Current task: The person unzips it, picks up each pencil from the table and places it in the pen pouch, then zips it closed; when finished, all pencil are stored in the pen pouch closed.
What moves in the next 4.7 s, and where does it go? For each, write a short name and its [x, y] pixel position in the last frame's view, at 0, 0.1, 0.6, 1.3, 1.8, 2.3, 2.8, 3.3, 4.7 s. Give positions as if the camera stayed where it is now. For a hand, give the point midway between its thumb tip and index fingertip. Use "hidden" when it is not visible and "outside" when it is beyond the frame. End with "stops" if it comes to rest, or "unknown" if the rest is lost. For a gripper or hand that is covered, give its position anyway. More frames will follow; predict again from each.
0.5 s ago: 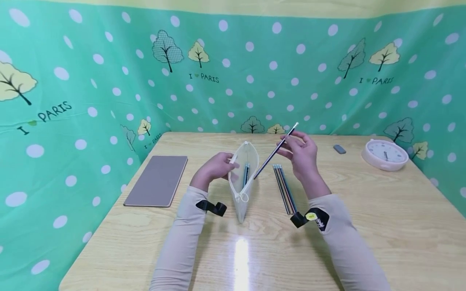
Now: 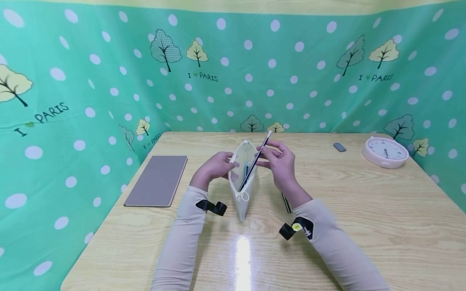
dark blue pencil: [255, 162] [254, 161] [248, 168] [244, 170] hidden hidden hidden hidden hidden
light blue pencil: [287, 188] [287, 188] [287, 188] [287, 188] [287, 188] [287, 188] [287, 186] [288, 148] [253, 159]
right hand: [261, 145] [257, 148] [246, 159] [247, 158] [270, 155] [282, 175] [284, 176] [295, 137] [252, 151]

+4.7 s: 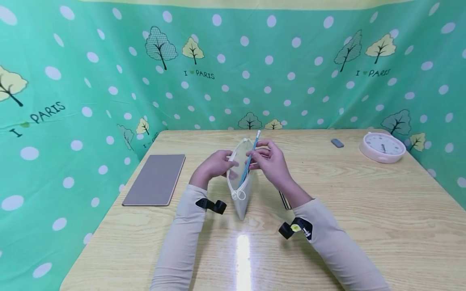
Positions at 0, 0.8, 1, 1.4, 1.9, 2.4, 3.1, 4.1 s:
light blue pencil: [250, 158] [243, 167] hidden hidden hidden hidden hidden hidden
red pencil: [282, 185] [282, 185] [282, 185] [282, 185] [282, 185] [283, 185] [283, 147] [253, 160]
right hand: [250, 150] [248, 152] [257, 146] [273, 162] [276, 171] [276, 172] [290, 130] [254, 145]

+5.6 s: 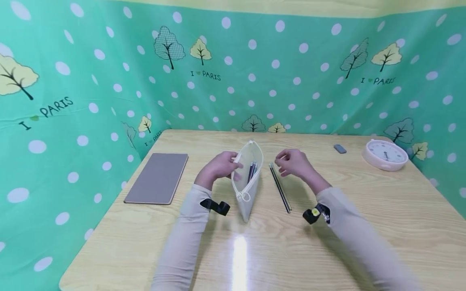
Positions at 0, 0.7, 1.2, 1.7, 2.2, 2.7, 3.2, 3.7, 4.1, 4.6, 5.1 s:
yellow pencil: [281, 188] [281, 188] [285, 180] [274, 153] [262, 156] [255, 159] [254, 162] [252, 164] hidden hidden hidden
right hand: [274, 161] [277, 174] [280, 162] [279, 135] [269, 139] [257, 146] [254, 153] [250, 156] [264, 147] [270, 171] [271, 170]

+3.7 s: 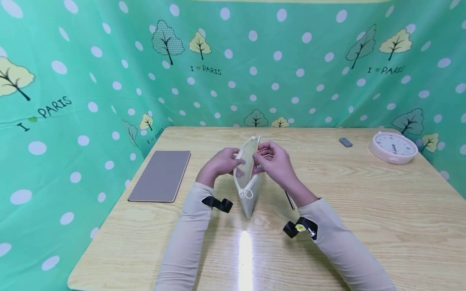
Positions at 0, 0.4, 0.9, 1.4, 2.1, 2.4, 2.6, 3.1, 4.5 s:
dark navy pencil: [289, 200] [289, 200] [289, 200] [275, 187] [264, 161] [262, 162] [261, 162] [255, 166] hidden
right hand: [253, 153] [266, 143] [273, 168] [274, 166] [276, 140] [274, 137] [271, 137] [256, 150] [239, 190]

